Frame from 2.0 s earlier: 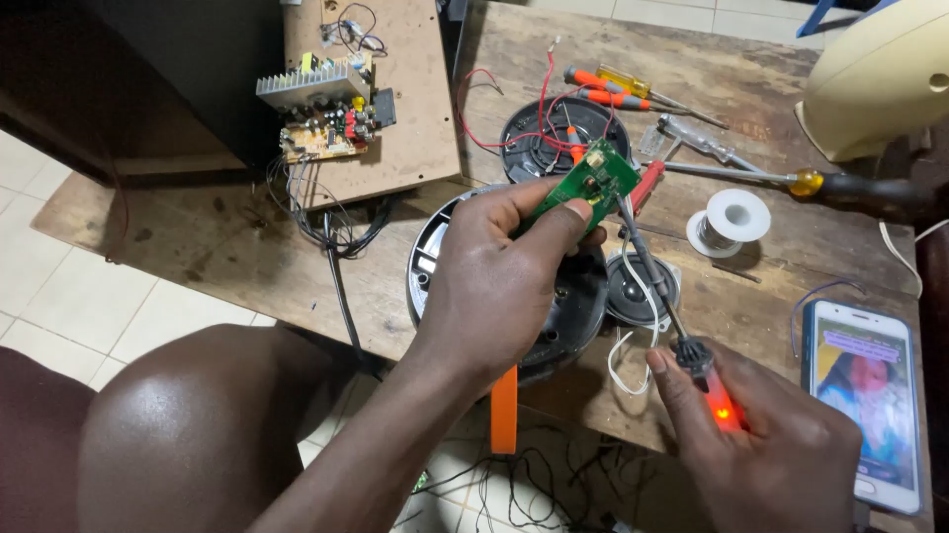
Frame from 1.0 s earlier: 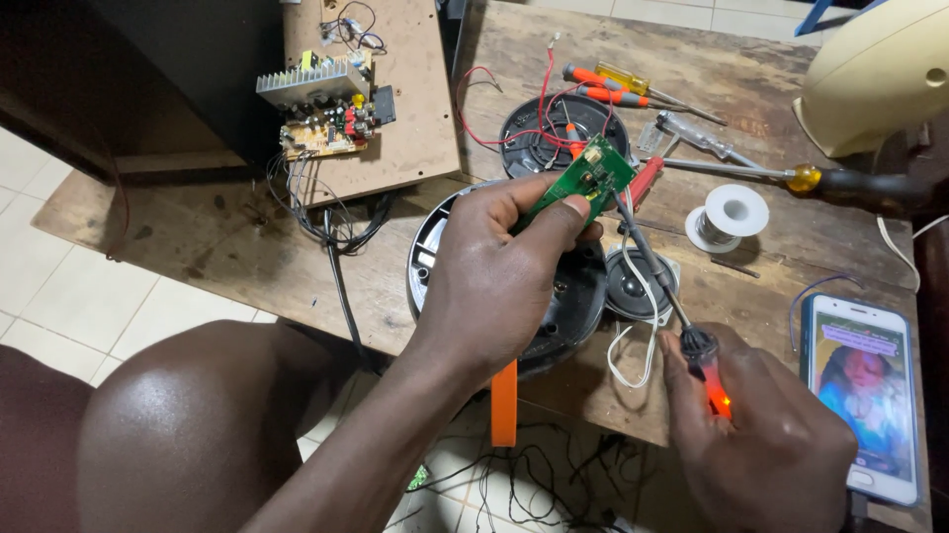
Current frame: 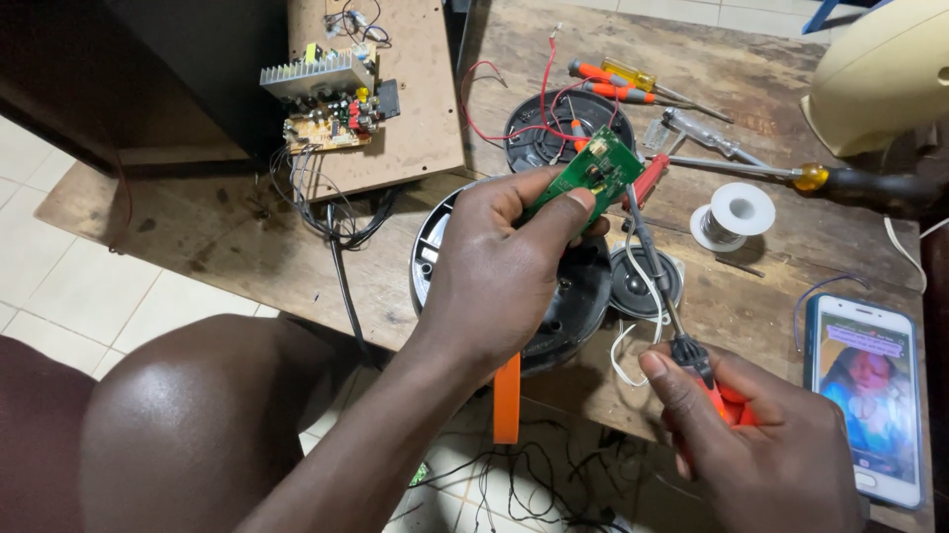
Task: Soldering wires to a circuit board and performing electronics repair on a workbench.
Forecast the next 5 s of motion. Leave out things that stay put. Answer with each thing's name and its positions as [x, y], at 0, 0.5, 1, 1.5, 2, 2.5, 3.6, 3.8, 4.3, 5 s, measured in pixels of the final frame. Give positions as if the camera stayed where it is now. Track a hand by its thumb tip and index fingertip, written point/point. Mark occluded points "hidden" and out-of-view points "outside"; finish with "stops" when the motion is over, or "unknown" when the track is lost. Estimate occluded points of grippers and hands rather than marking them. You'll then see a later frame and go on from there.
soldering iron with red light: [690, 352] [688, 354] [710, 357] [683, 370] [682, 370] [682, 368] [682, 366] [683, 366] [697, 361] [719, 350]
left hand: [590, 189]/[607, 229] [588, 192]/[595, 236] [585, 194]/[586, 241] [590, 196]/[608, 238] [593, 200]/[601, 244] [595, 200]/[621, 230] [594, 196]/[603, 241] [594, 198]/[595, 244] [593, 199]/[594, 245] [592, 197]/[586, 247]
right hand: [652, 362]/[674, 448] [652, 361]/[672, 441] [694, 380]/[670, 379] [663, 396]/[692, 475] [663, 395]/[656, 447] [661, 395]/[683, 465] [661, 393]/[662, 437] [661, 390]/[665, 440] [692, 378]/[704, 346] [730, 373]/[724, 324]

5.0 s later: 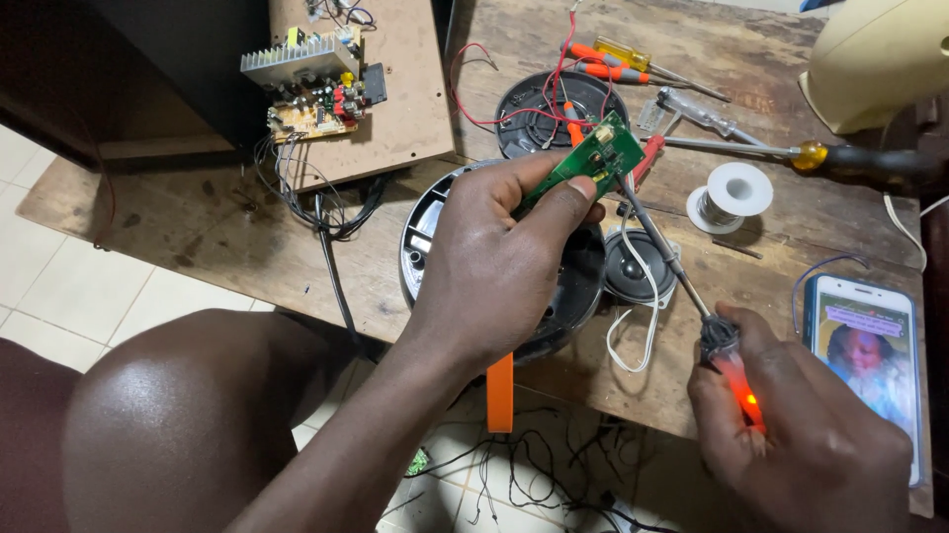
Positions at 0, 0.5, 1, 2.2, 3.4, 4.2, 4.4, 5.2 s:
soldering iron with red light: [718, 335] [717, 334] [722, 332] [719, 334] [759, 335] [750, 336] [743, 336] [723, 347]
left hand: [585, 179]/[580, 231] [586, 181]/[575, 234] [587, 175]/[587, 232] [585, 179]/[596, 231] [598, 190]/[585, 242] [593, 185]/[594, 234] [593, 186]/[592, 233] [596, 183]/[621, 216]
right hand: [730, 358]/[723, 308] [722, 357]/[724, 309] [721, 350]/[727, 306] [724, 354]/[722, 315] [754, 361]/[743, 313] [734, 366]/[746, 313] [730, 362]/[738, 317] [703, 379]/[664, 354]

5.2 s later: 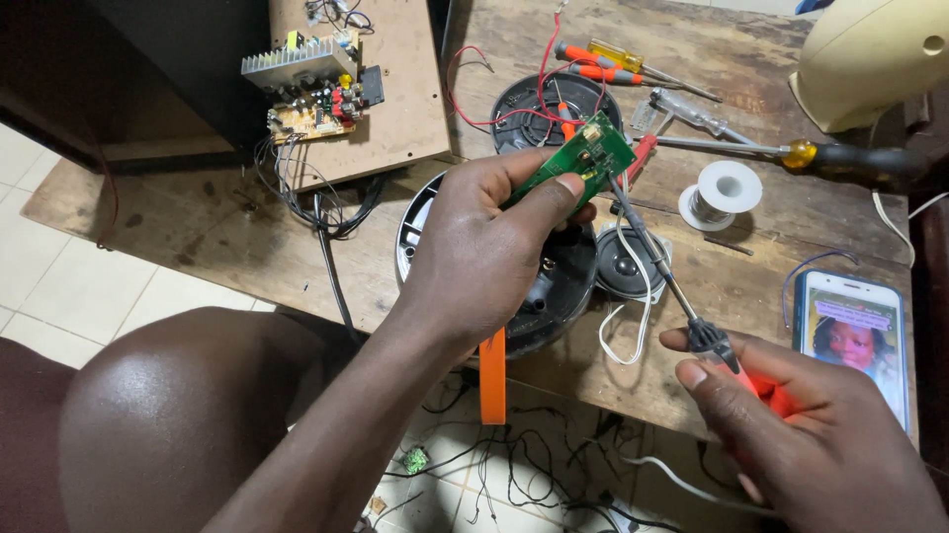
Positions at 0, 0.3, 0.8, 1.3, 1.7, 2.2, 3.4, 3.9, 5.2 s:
green circuit board: [578, 163] [578, 161] [571, 160] [569, 157] [572, 158] [580, 166] [572, 161] [582, 162] [556, 151]
soldering iron with red light: [707, 339] [705, 342] [702, 340] [674, 349] [662, 346] [646, 357] [751, 323] [705, 170] [671, 130]
left hand: [578, 178]/[603, 210] [577, 176]/[606, 198] [573, 175]/[605, 186] [569, 170]/[601, 185] [575, 173]/[600, 194] [581, 182]/[571, 228] [573, 174]/[593, 207] [581, 177]/[602, 212] [561, 162]/[605, 158]
right hand: [688, 370]/[651, 347] [686, 378]/[649, 354] [692, 367]/[644, 351] [694, 344]/[608, 403] [679, 341]/[596, 388] [637, 373]/[597, 408] [708, 340]/[712, 395] [633, 202]/[637, 193] [621, 172]/[609, 166]

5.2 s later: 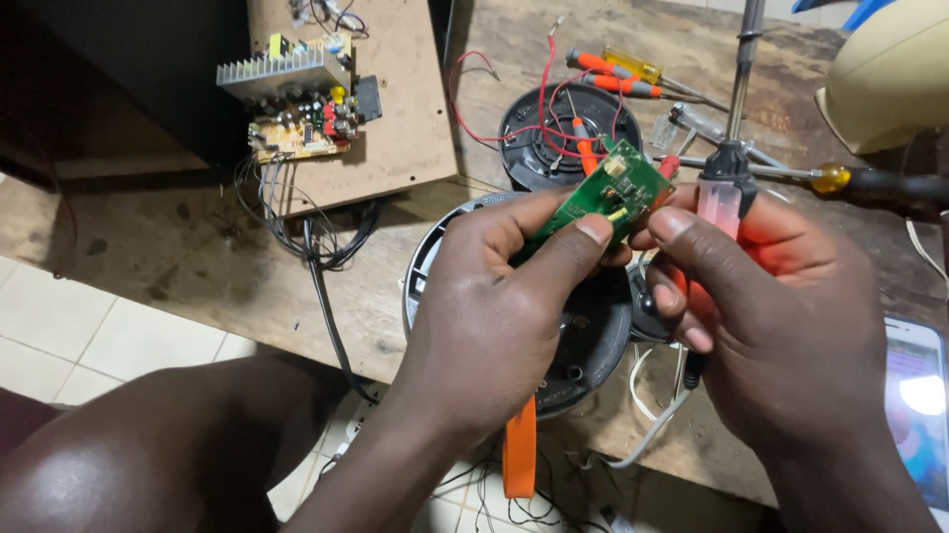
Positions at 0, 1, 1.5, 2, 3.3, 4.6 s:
green circuit board: [602, 200] [619, 218] [599, 198] [597, 193] [606, 200] [607, 205]
soldering iron with red light: [727, 169] [734, 167] [765, 269] [733, 379] [720, 373] [715, 381]
left hand: [611, 216]/[659, 208] [619, 235]/[661, 219] [605, 215]/[635, 225] [604, 212]/[629, 221] [612, 216]/[642, 229] [611, 220]/[638, 247]
right hand: [666, 215]/[648, 203] [654, 231]/[650, 215] [730, 305]/[689, 322] [727, 425]/[729, 427] [711, 415]/[713, 394] [704, 416]/[696, 420]

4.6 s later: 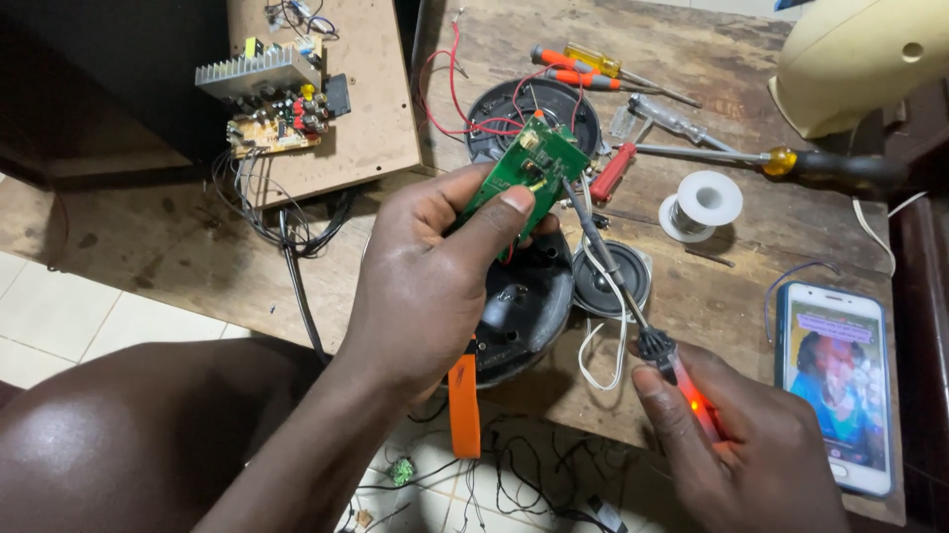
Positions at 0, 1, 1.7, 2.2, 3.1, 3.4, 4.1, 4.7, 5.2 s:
soldering iron with red light: [657, 348] [647, 353] [658, 359] [670, 357] [747, 325] [765, 295] [894, 381] [814, 333] [814, 332]
left hand: [530, 188]/[560, 215] [531, 190]/[557, 225] [540, 196]/[548, 243] [541, 195]/[550, 238] [532, 188]/[555, 232] [531, 189]/[554, 232] [530, 188]/[559, 213] [528, 186]/[557, 223] [528, 185]/[563, 216]
right hand: [645, 380]/[641, 387] [636, 390]/[635, 399] [650, 395]/[650, 403] [658, 387]/[661, 351] [730, 356]/[712, 364] [731, 333]/[727, 328] [895, 424]/[904, 371] [805, 355]/[827, 316] [806, 355]/[832, 316]

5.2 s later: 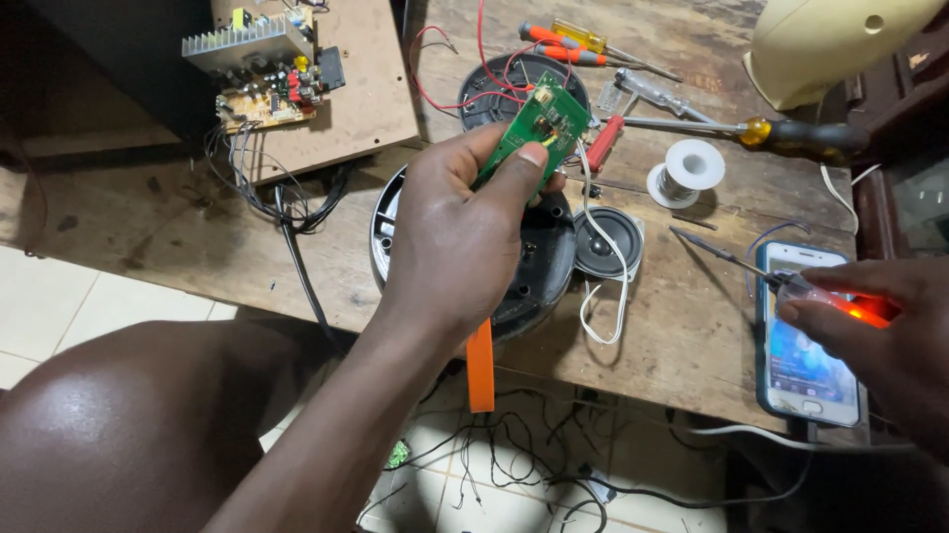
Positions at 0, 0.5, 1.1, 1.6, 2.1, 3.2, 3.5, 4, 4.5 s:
soldering iron with red light: [789, 286] [787, 283] [777, 266] hidden hidden [804, 250] [803, 251] [799, 252] [808, 249]
left hand: [539, 143]/[571, 173] [537, 143]/[569, 173] [535, 146]/[572, 170] [530, 142]/[569, 164] [528, 140]/[559, 176] [526, 141]/[565, 151] [525, 141]/[566, 145] [524, 142]/[565, 144] [523, 140]/[564, 152]
right hand: [783, 306]/[804, 271] [788, 304]/[805, 271] [784, 289]/[797, 252] unknown

